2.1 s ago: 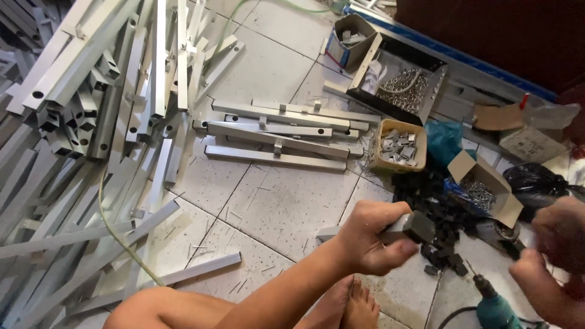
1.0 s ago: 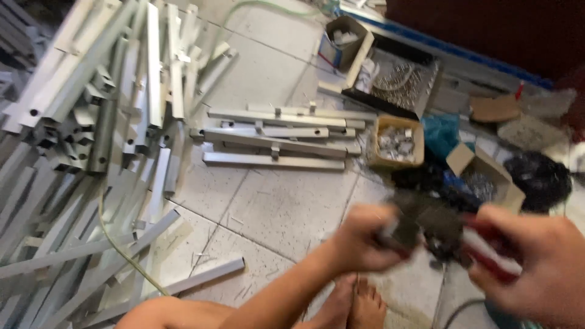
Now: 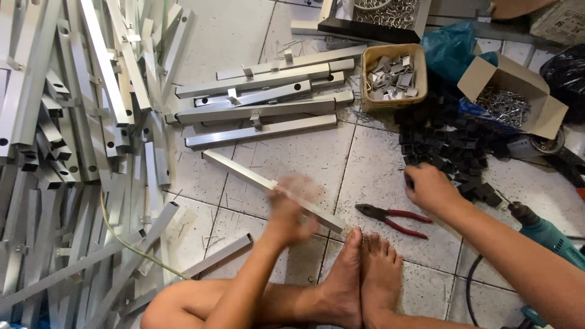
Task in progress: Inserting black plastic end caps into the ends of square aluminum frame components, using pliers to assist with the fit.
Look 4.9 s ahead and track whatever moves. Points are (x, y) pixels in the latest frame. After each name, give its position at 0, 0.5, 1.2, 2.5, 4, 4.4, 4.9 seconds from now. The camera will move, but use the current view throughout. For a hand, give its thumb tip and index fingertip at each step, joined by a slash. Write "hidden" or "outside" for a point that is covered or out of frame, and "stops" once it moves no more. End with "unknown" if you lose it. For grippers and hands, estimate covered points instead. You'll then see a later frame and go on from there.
square aluminum tube: (274, 190) (303, 153) (333, 205) (313, 202) (335, 203) (329, 220) (334, 215)
red-handled pliers: (388, 218) (388, 218) (388, 218) (388, 218) (534, 215) (403, 183) (399, 196)
black plastic end cap: (409, 179) (400, 185) (361, 208) (335, 194) (366, 190) (364, 211) (403, 200)
left hand: (321, 213)/(317, 196) (335, 161)/(310, 142) (367, 216)/(361, 185) (335, 221)/(341, 205) (357, 214)/(357, 214) (354, 241)/(346, 224) (373, 233)/(361, 221)
right hand: (409, 190)/(407, 175) (378, 184)/(366, 162) (371, 248)/(363, 215) (386, 203)/(381, 173) (475, 222)/(476, 205) (465, 215)/(432, 175) (472, 223)/(446, 195)

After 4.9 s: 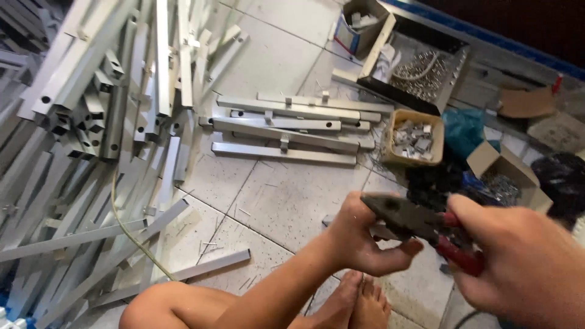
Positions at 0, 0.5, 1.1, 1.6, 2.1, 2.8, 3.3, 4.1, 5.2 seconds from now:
square aluminum tube: (375, 229) (395, 223) (295, 113) (282, 134) (288, 91) hidden hidden hidden hidden
red-handled pliers: (425, 228) (502, 208) (389, 255) (382, 253) (383, 253) (397, 174) stops
bunch of aluminum tubes: (291, 130) (291, 130) (291, 130) (291, 130) (302, 85) (329, 56) (310, 77) (294, 71) (474, 6)
black plastic end cap: (438, 229) (464, 227) hidden hidden hidden hidden hidden hidden hidden
left hand: (412, 250)/(403, 238) (411, 231)/(405, 206) (338, 144)/(339, 131) (266, 152)/(268, 156) (283, 110)/(270, 110) (286, 128)/(264, 114) (277, 153)/(261, 146) (268, 147)/(275, 144) (495, 20)/(484, 41)
right hand: (489, 265)/(469, 235) (466, 247)/(466, 201) (403, 267)/(402, 255) (392, 283)/(395, 250) (395, 267)/(396, 251) (302, 76)/(316, 68) (305, 114)/(316, 92) (300, 128)/(299, 113) (523, 61)/(530, 20)

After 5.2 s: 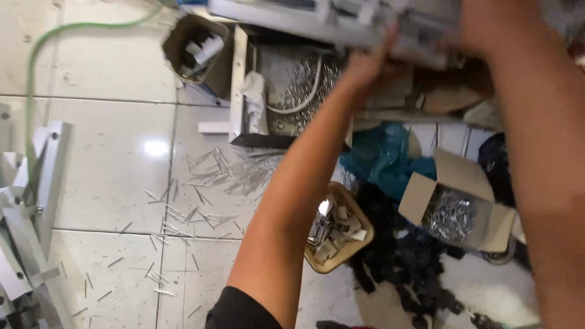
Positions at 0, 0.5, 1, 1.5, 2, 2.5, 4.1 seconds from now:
bunch of aluminum tubes: (356, 20) (367, 23) (353, 30) (358, 61) stops
metal tray of screw hooks: (288, 90) (288, 90) (288, 90) (288, 90) (288, 90) (313, 99) (247, 193)
white paper scrap: hidden hidden hidden hidden hidden (277, 119) (188, 199)
left hand: (394, 34)/(391, 42) (380, 44)/(353, 89) (307, 74)/(293, 74) (267, 187)/(252, 163) outside (261, 141)/(242, 138) (181, 302)/(187, 277)
right hand: (450, 68)/(445, 4) (403, 71)/(401, 30) (431, 65)/(455, 41) (388, 200)/(392, 175) (367, 258)/(360, 254) (384, 134)/(396, 118) (322, 221)/(328, 192)

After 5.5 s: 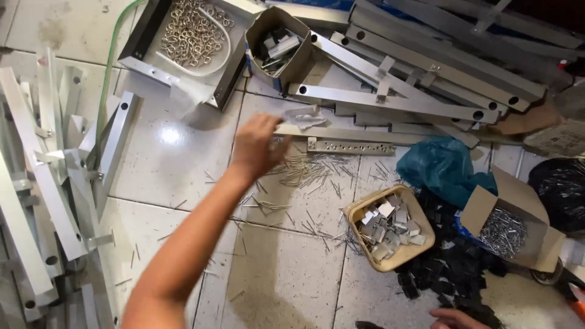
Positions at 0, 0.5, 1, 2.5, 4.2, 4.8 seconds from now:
bunch of aluminum tubes: (425, 64) (425, 64) (425, 64) (434, 40) (450, 63) (450, 63)
white paper scrap: (187, 98) (187, 98) (166, 147) (150, 55) stops
crumpled white wrapper: (304, 117) (253, 87) (186, 60) stops
black plastic end cap: hidden hidden hidden hidden (452, 277) outside
left hand: (289, 136)/(284, 123) (242, 104)/(243, 103) (163, 149)/(159, 143) (370, 135)/(375, 85) outside outside

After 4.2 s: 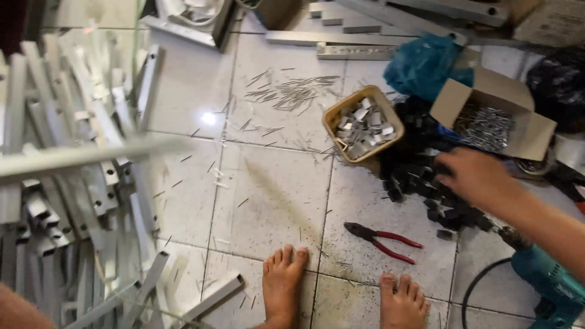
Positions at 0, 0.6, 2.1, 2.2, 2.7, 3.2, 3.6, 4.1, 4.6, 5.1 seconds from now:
red-handled pliers: (379, 239) (379, 239) (391, 234) (395, 234) (466, 199) (418, 210) (466, 155) (448, 158) (384, 194) (395, 185)
square aluminum tube: (82, 157) (323, 206) (285, 184) (286, 187) (295, 203) (284, 209) (302, 208) (310, 183) (261, 164) (270, 153)
black plastic end cap: (441, 169) (329, 211) (307, 170) (307, 175) (329, 203) (333, 205) (335, 207) hidden hidden hidden
left hand: (295, 270)/(302, 249) (352, 213)/(349, 179) (306, 195)/(316, 176) (300, 200)/(315, 186) (304, 222)/(328, 214) (296, 241)/(324, 217) (332, 242)/(348, 215) (320, 195)/(317, 190) (215, 162)/(213, 171) (334, 161)/(330, 136)
right hand: (445, 178)/(446, 164) (358, 238)/(327, 204) (419, 236)/(410, 215) (420, 239)/(414, 220) (507, 205)/(509, 155) (488, 231)/(469, 180) (536, 226)/(478, 173) (478, 200)/(460, 160) (406, 183)/(399, 180) (404, 201)/(398, 183)

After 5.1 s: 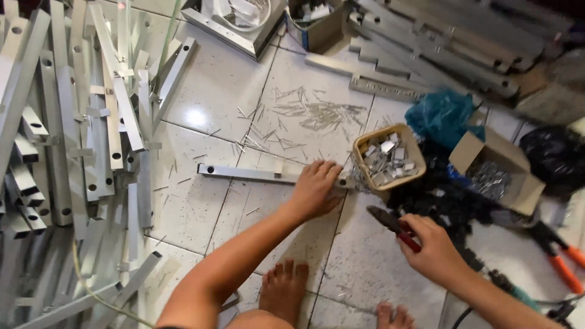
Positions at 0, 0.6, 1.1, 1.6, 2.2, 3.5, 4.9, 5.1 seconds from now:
red-handled pliers: (398, 228) outside (549, 232) (559, 260) (567, 224) (520, 261) (444, 254) (410, 258)
square aluminum tube: (274, 175) (360, 228) (350, 245) (349, 243) (364, 244) (325, 252) (330, 128) (357, 57)
black plastic end cap: hidden (412, 217) (406, 233) (403, 240) (430, 245) (375, 259) hidden hidden
left hand: (337, 193)/(338, 169) (392, 240)/(354, 219) (402, 262)/(367, 233) (409, 272)/(364, 230) (421, 280)/(379, 235) (362, 282)/(356, 264) (395, 136)/(386, 99) (434, 72)/(460, 43)
right hand: (402, 243)/(398, 226) (422, 249)/(477, 227) (413, 267)/(446, 245) (410, 270)/(453, 252) (442, 276)/(450, 241) (491, 288)/(491, 269) (459, 289)/(451, 261) (426, 276)/(425, 250)

